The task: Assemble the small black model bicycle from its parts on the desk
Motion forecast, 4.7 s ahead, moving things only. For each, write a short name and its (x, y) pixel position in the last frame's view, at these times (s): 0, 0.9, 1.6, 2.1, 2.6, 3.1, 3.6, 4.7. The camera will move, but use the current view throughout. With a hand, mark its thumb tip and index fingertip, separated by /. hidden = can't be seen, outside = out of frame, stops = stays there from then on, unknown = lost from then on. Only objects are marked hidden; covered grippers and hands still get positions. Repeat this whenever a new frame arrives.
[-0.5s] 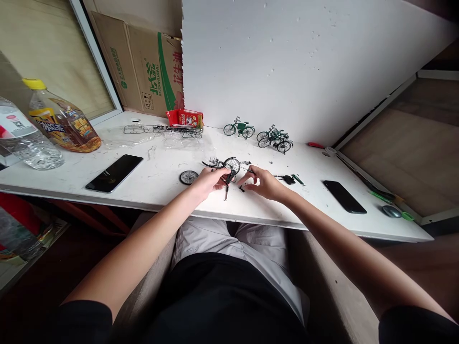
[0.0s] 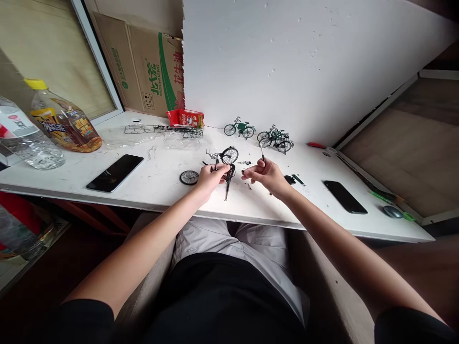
small thin screwdriver: (263, 158) (253, 160) (255, 160) (259, 159) (259, 167) (262, 163) (252, 156) (250, 160)
left hand: (230, 165)/(229, 168) (236, 172)/(235, 171) (240, 177)/(237, 171) (236, 170)/(235, 171) (236, 171)/(234, 173) (236, 173)/(235, 175) stops
right hand: (244, 172)/(262, 168) (236, 174)/(254, 169) (235, 172)/(255, 169) (244, 160)/(259, 164) (252, 183)/(262, 177) (249, 177)/(262, 171) (237, 171)/(251, 165) (232, 174)/(250, 167)

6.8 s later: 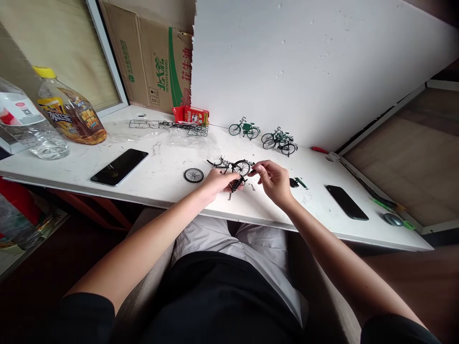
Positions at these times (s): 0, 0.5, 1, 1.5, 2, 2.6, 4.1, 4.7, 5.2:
small thin screwdriver: (252, 171) (252, 172) (253, 173) (252, 182) (254, 187) stops
left hand: (242, 175)/(242, 177) (243, 176)/(241, 178) (242, 177)/(242, 179) (242, 180)/(241, 187) (247, 186)/(242, 190) (246, 184)/(241, 190) (247, 183)/(243, 185) (246, 182)/(243, 186) (248, 185)/(247, 183)
right hand: (256, 166)/(253, 170) (255, 167)/(252, 170) (252, 173)/(250, 174) (255, 184)/(255, 188) (256, 192)/(251, 187) (254, 187)/(254, 193) (256, 191)/(256, 192) (259, 182)/(255, 192) (256, 186)/(260, 193)

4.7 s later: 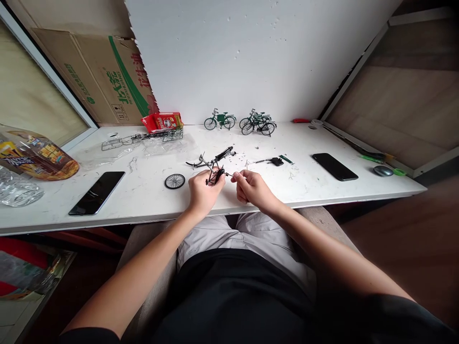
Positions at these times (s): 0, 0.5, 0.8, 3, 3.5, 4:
right hand: (233, 171)/(234, 182) (234, 175)/(240, 181) (234, 180)/(236, 183) (241, 182)/(233, 180) (238, 178)/(234, 173) (239, 178)/(241, 179)

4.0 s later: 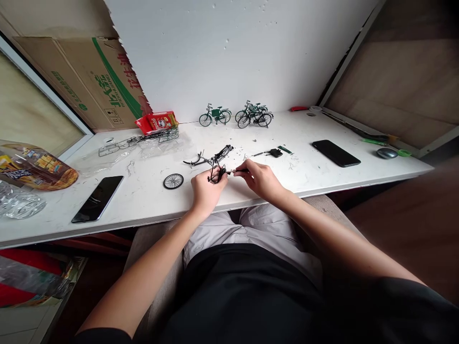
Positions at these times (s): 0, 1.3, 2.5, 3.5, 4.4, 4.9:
right hand: (237, 173)/(239, 174) (247, 178)/(235, 179) (234, 178)/(241, 188) (236, 176)/(234, 177) (235, 171)/(235, 183) (234, 175)/(236, 173)

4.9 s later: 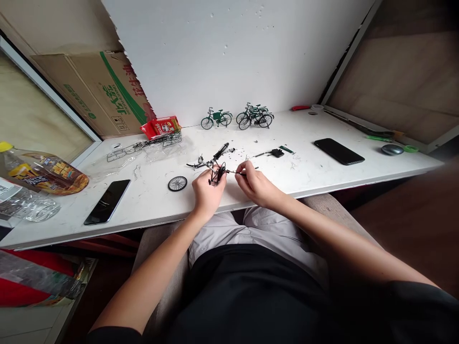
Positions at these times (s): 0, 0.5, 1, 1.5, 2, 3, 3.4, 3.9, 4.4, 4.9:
black model bicycle frame with rear wheel: (218, 165) (219, 166) (220, 165) (221, 163) (223, 165) (224, 158) (228, 161) (231, 168) stops
small thin screwdriver: (237, 173) (234, 174) (234, 173) (234, 170) (236, 174) (257, 144) (267, 146) (260, 152) (258, 153) (258, 155)
left hand: (225, 173)/(224, 171) (225, 174)/(224, 170) (225, 173)/(225, 167) (226, 171)/(226, 167) (227, 172)/(227, 169) (238, 175)/(234, 161) (241, 178)/(235, 163) (239, 181)/(235, 170) (240, 183)/(237, 170) (240, 188)/(238, 170)
right hand: (236, 176)/(237, 174) (235, 175)/(236, 184) (236, 173)/(238, 180) (238, 179)/(235, 179) (238, 172)/(236, 183) (258, 144)/(255, 154) (250, 154)/(261, 160) (239, 170)/(258, 166) (238, 171)/(256, 168) (241, 164)/(256, 168)

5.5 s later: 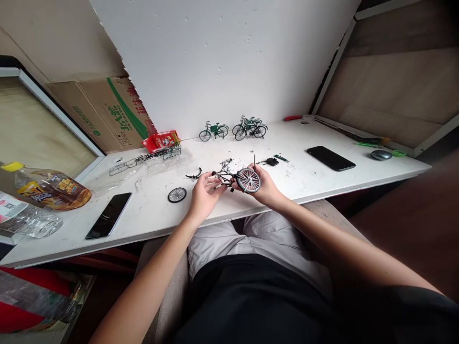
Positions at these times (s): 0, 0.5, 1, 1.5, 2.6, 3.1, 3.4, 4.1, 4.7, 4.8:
black model bicycle frame with rear wheel: (235, 179) (230, 181) (226, 184) (226, 184) (210, 179) (202, 175) (206, 176) (195, 169) stops
small thin screwdriver: (254, 161) (253, 168) (252, 175) (259, 164) hidden hidden hidden (263, 170) stops
left hand: (228, 186)/(215, 174) (225, 190)/(227, 171) (225, 184)/(217, 174) (227, 185)/(217, 173) (208, 179)/(201, 170) (201, 176)/(194, 168) (202, 174)/(197, 166) (190, 170)/(187, 163) (185, 170)/(181, 163) (186, 171)/(183, 164)
right hand: (233, 188)/(247, 175) (239, 185)/(243, 185) (241, 183)/(244, 185) (239, 173)/(255, 174) (244, 227)/(241, 231) (252, 237)/(251, 244) (248, 189)/(249, 194) (228, 194)/(226, 195) (220, 185)/(221, 184) (229, 172)/(231, 172)

